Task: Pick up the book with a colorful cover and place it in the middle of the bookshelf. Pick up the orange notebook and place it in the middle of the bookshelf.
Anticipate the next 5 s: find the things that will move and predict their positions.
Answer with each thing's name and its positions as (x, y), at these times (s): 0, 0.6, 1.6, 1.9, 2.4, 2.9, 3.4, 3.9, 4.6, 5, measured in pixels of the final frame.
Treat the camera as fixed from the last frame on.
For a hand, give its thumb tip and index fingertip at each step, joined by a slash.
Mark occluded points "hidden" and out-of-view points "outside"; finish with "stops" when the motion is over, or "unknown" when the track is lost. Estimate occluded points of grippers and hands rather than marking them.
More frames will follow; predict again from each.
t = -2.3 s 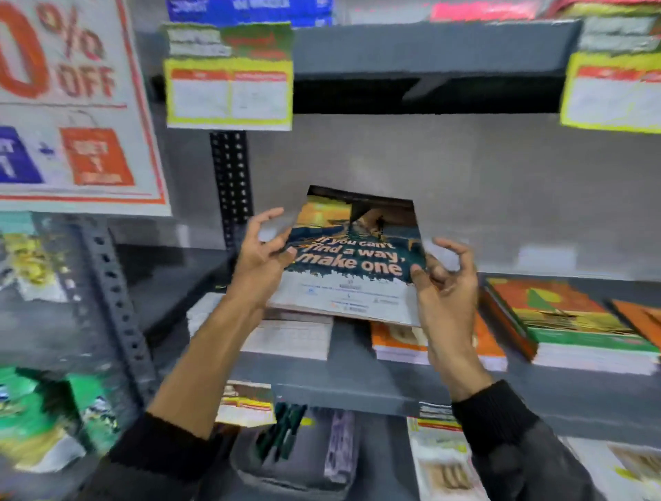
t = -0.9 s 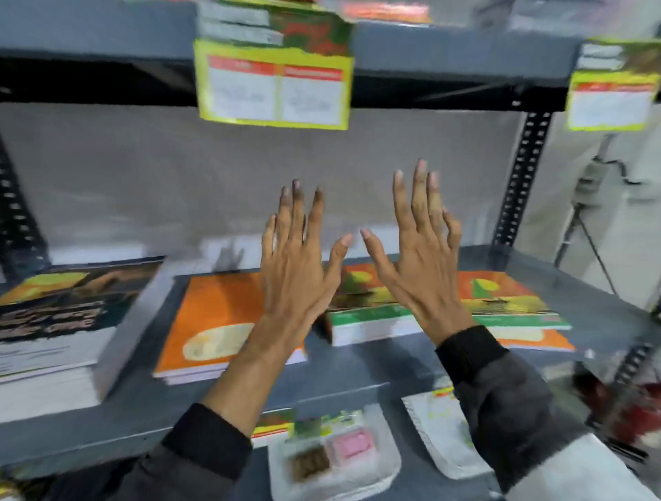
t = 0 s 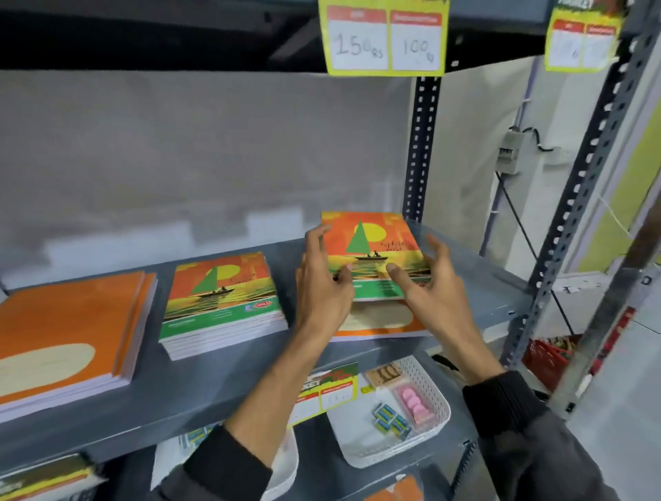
colorful sailboat book: (370, 253) (203, 285) (209, 289) stops
orange notebook with oval label: (377, 317) (377, 317) (373, 266) (324, 206) outside (12, 339) outside outside (9, 340) (14, 340)
left hand: (349, 268)/(333, 228) (183, 300)/(166, 257) (346, 270)/(332, 221) (271, 232)/(220, 197) outside outside outside outside outside outside
right hand: (390, 265)/(424, 234) (221, 288)/(257, 250) (388, 294)/(423, 263) (364, 250)/(397, 215) (83, 263)/(103, 202) (95, 329)/(86, 286) (20, 390)/(65, 346) (70, 381)/(57, 358) (72, 385)/(77, 358) (90, 383)/(87, 364)

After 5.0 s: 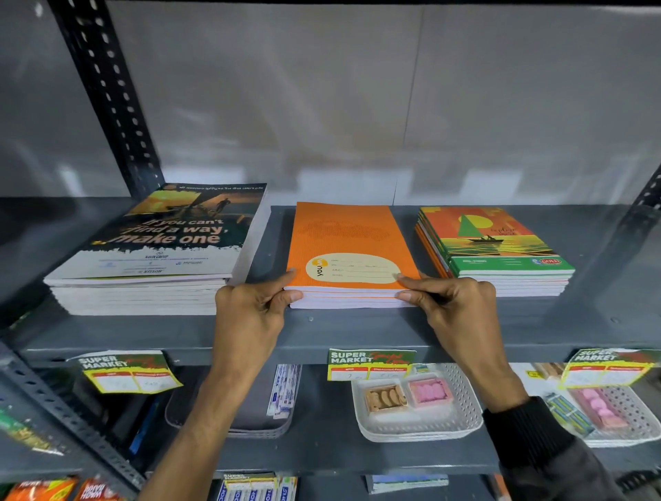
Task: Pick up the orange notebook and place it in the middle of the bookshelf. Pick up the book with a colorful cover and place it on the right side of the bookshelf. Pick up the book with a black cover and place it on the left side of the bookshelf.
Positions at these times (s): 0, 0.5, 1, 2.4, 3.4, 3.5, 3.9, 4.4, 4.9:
left hand: (296, 290)/(291, 271) (300, 291)/(290, 272) (296, 295)/(288, 269) (448, 279)/(455, 264) (143, 252)/(147, 229) (138, 259)/(147, 247) (101, 268)/(115, 257) (48, 271)/(62, 252) (49, 270)/(63, 249)
right hand: (404, 296)/(403, 280) (403, 296)/(403, 281) (397, 296)/(399, 277) (556, 278)/(553, 262) (211, 251)/(238, 199) (191, 262)/(215, 221) (193, 274)/(203, 248) (202, 278)/(207, 257) (201, 275)/(210, 256)

